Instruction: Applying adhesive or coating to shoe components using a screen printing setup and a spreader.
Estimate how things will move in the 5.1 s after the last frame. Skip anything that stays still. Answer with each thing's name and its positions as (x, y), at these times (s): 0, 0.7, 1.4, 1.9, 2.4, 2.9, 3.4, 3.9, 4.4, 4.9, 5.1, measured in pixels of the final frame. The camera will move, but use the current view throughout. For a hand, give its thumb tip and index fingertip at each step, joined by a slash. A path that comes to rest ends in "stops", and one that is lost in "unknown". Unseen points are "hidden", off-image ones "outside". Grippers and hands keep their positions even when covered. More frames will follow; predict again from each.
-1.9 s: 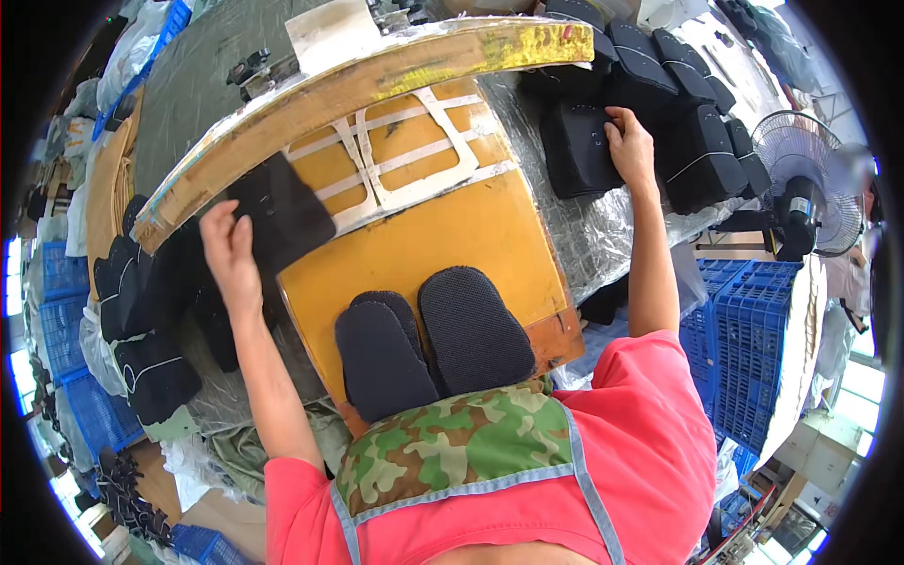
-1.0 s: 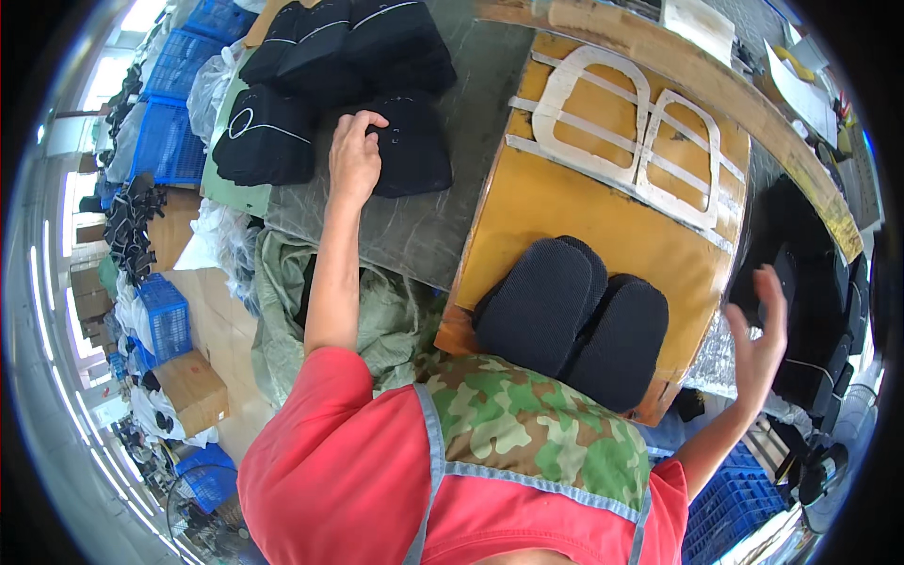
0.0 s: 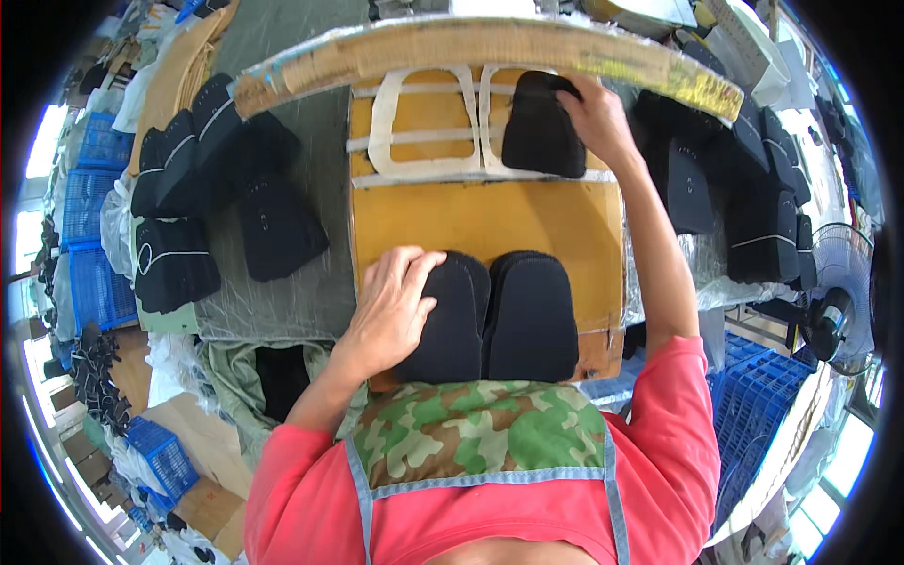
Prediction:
wooden screen printing frame: (492, 47) (492, 47) (492, 47) (492, 47) (492, 47) (444, 98) (454, 110) (456, 102) (459, 109) (495, 102) (509, 101)
flat squeegee spreader: (494, 7) (494, 7) (494, 7) (494, 7) (494, 7) (494, 7) (489, 42) (417, 55) (507, 62) (482, 41) (495, 24)
black fabric shoe piece: (544, 127) (509, 115) (508, 117) (510, 115) (511, 114) hidden hidden hidden hidden hidden hidden
black fabric shoe piece: (444, 322) (425, 333) (425, 122) stops
left hand: (426, 303)/(439, 256) (397, 317)/(406, 283) (416, 91)/(413, 74) (443, 112)/(425, 75) (363, 105)/(366, 93) (263, 174)/(310, 134) (360, 192)/(365, 182) (364, 190)/(368, 177) (360, 192)/(366, 181) (352, 193)/(359, 182) (318, 198)/(329, 176)
right hand: (558, 99)/(562, 82) (481, 109)/(494, 68) (481, 141)/(500, 84) (484, 136)/(502, 84) (493, 129)/(506, 85) (524, 272)/(508, 238) (504, 42)/(496, 25) (432, 46)/(424, 41) (539, 54)/(523, 46) (506, 42)/(501, 34) (543, 18)/outside

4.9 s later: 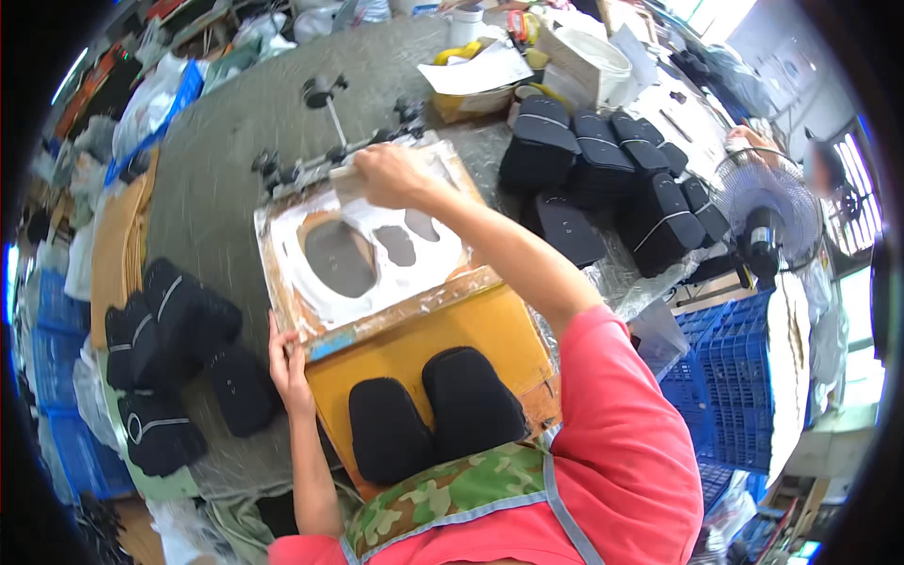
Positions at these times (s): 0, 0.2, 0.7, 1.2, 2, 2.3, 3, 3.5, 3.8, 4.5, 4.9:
wooden screen printing frame: (374, 243) (379, 245) (358, 194) stops
flat squeegee spreader: (356, 184) (359, 172) (342, 157) stops
black fabric shoe piece: hidden hidden (414, 236) (418, 231) (548, 225) (562, 219) (558, 226) stops
black fabric shoe piece: (335, 268) (335, 268) (335, 268) (333, 270) (220, 388) (216, 394) (245, 388) stops
black fabric shoe piece: (473, 403) (473, 403) (473, 403) (473, 403) (473, 403) (473, 403) (466, 402) (462, 349) (412, 238) (400, 240) (396, 242)
black fabric shoe piece: (390, 429) (390, 429) (390, 429) (390, 429) (390, 429) (390, 429) (390, 429) (389, 430) (393, 432) (373, 427) (331, 276)
left hand: (295, 347)/(297, 336) (269, 358)/(272, 338) (187, 293)/(197, 250) (312, 278)/(304, 262) (209, 416)/(201, 405) (206, 417)/(201, 407) (227, 407)/(221, 397) (373, 424)/(369, 387) (377, 419)/(377, 398) (338, 405)/(330, 388) (311, 255)/(309, 239)
right hand: (373, 180)/(368, 174) (389, 156)/(374, 134) (448, 226)/(434, 224) (446, 228)/(449, 213) (557, 210)/(574, 189) (559, 245)/(583, 202) (479, 381)/(462, 340) (468, 318)/(463, 305) (403, 206)/(404, 186) (382, 248)/(381, 207) (381, 280)/(382, 209)

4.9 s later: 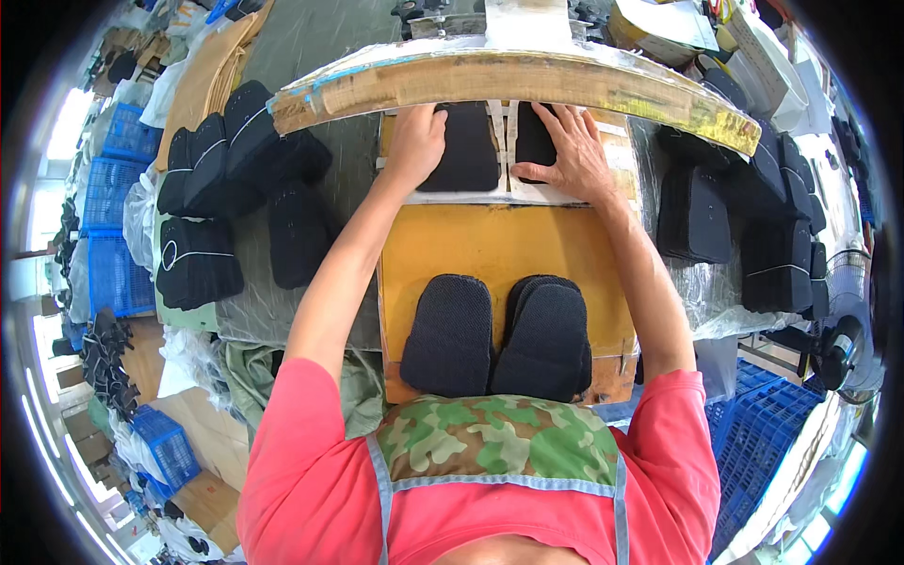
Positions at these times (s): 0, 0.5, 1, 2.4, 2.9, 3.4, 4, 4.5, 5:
wooden screen printing frame: (520, 69) (520, 69) (520, 69) (497, 133) (495, 131) (498, 129) (502, 120) (507, 111) (531, 64)
flat squeegee spreader: (527, 23) (527, 23) (527, 23) (527, 23) (533, 186) (528, 169) (484, 165) (523, 17) (523, 17)
black fabric shoe piece: (544, 143) (548, 145) (549, 143) hidden hidden hidden hidden hidden (562, 153)
left hand: (446, 117)/(450, 100) (482, 140)/(469, 102) (487, 131)/(488, 96) (373, 214)/(390, 209) (393, 221)/(394, 213) (394, 219)/(397, 212) unknown
right hand: (512, 173)/(540, 103) (518, 171)/(545, 105) (520, 166)/(545, 106) (569, 175)/(565, 132) (566, 185)/(552, 176) (565, 167)/(555, 151) (517, 151)/(500, 141) (641, 98)/(613, 54) (591, 144)/(594, 129)

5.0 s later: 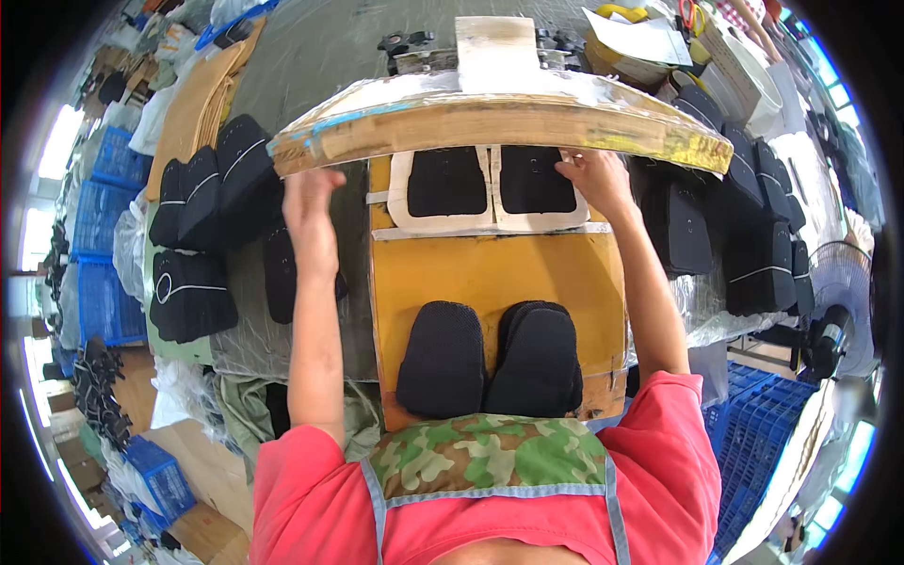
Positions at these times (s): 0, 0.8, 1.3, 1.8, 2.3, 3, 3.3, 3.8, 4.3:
black fabric shoe piece: (537, 179) (554, 176) (674, 230) (686, 221) (683, 227) stops
black fabric shoe piece: (446, 182) (447, 174) (400, 193) (265, 299) (297, 269) stops
black fabric shoe piece: (535, 362) (535, 362) (535, 362) (535, 362) (535, 362) (536, 365) (556, 282) (521, 176) (524, 173)
black fabric shoe piece: (442, 359) (442, 359) (442, 359) (442, 359) (442, 359) (442, 359) (446, 366) (447, 367) (426, 336)
left hand: (314, 171)/(325, 153) (412, 171)/(408, 157) (361, 192)/(354, 173) (249, 315)/(243, 300) (271, 280)/(269, 263) (359, 309)/(369, 288) (437, 346)/(446, 310) (433, 351)/(449, 342) (404, 307)/(401, 277)
right hand: (565, 168)/(566, 152) (581, 177)/(582, 158) (699, 221)/(705, 204) (679, 245)/(711, 209) (571, 347)/(576, 284) (557, 350)/(563, 325) (572, 255)/(570, 219) (513, 163)/(523, 130) (501, 180)/(509, 131)

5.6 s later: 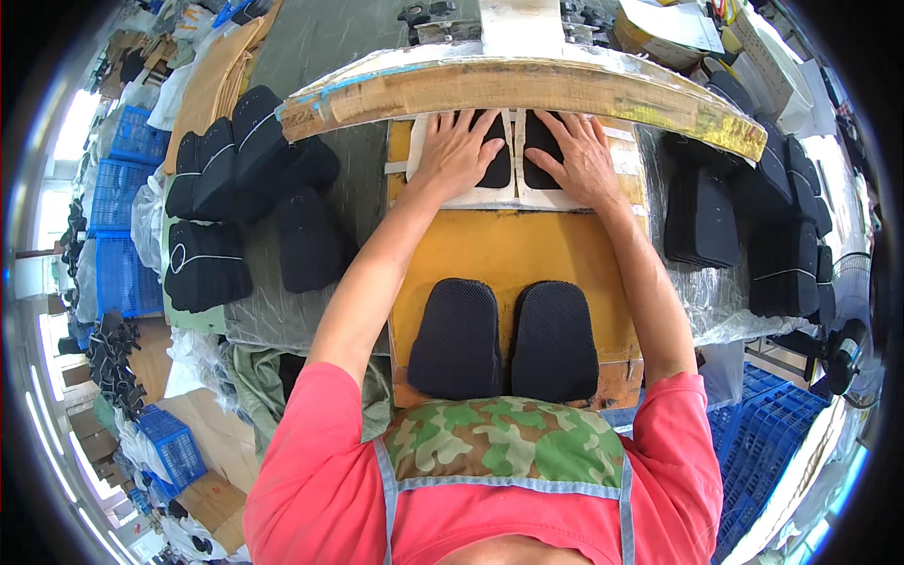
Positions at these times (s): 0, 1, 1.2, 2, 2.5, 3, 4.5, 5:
black fabric shoe piece: (477, 148) (474, 150) (476, 152) (483, 141) (480, 138) (486, 148) (482, 153) (440, 162)
left hand: (496, 141)/(493, 103) (508, 151)/(488, 108) (491, 145)/(470, 106) (487, 166)/(493, 120) (488, 154)/(490, 115) (475, 136)/(485, 107) (462, 145)/(469, 115) (418, 144)/(409, 114)
right hand: (529, 153)/(541, 111) (533, 151)/(544, 111) (534, 153)/(544, 115) (517, 154)/(534, 113) (518, 151)/(532, 110) (532, 141)/(545, 111) (536, 159)/(551, 117) (588, 186)/(590, 152)

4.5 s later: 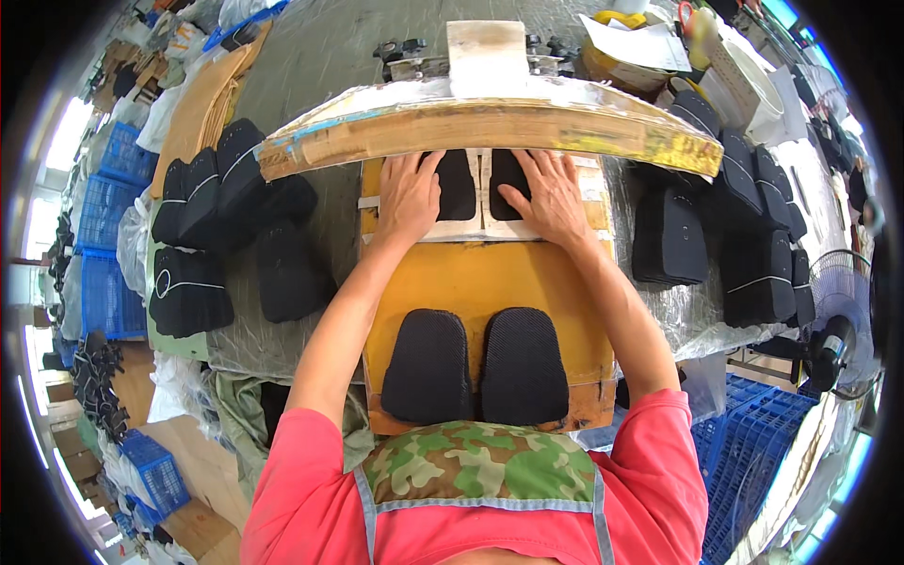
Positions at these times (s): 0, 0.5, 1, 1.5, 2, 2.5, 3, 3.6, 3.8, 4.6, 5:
wooden screen printing frame: (490, 113) (490, 113) (478, 139) (478, 171) (477, 171) (476, 169) (464, 172) (457, 110) (482, 107) (494, 97) (494, 97)
flat squeegee spreader: (487, 56) (487, 56) (487, 56) (487, 56) (516, 124) (448, 143) (470, 153) (479, 55) stops
black fabric shoe piece: (517, 184) (494, 188) (494, 188) (494, 188) (494, 188) (494, 188) (494, 188) (494, 188) (494, 188) (701, 248) (678, 234)
black fabric shoe piece: (446, 185) (402, 196) (402, 196) (402, 196) (402, 196) (402, 196) (402, 196) (402, 196) (402, 196) (444, 176) (295, 237)
left hand: (433, 176)/(440, 147) (389, 177)/(381, 147) (282, 207)/(306, 159) (375, 260)/(378, 251) (376, 258)/(380, 253) (381, 260)/(384, 249) (376, 264)/(380, 253) (272, 169)/(274, 131) (269, 161)/(272, 116) (407, 165)/(404, 157) (270, 245)/(263, 223)
right hand: (504, 188)/(519, 147) (554, 212)/(556, 179) (717, 189)/(713, 172) (504, 83)/(504, 42) (542, 122)/(536, 116) (458, 157)/(469, 146) (498, 152)/(485, 140) (545, 307)/(524, 283) (573, 183)/(564, 168) (717, 235)/(721, 219) (699, 220)/(711, 207)

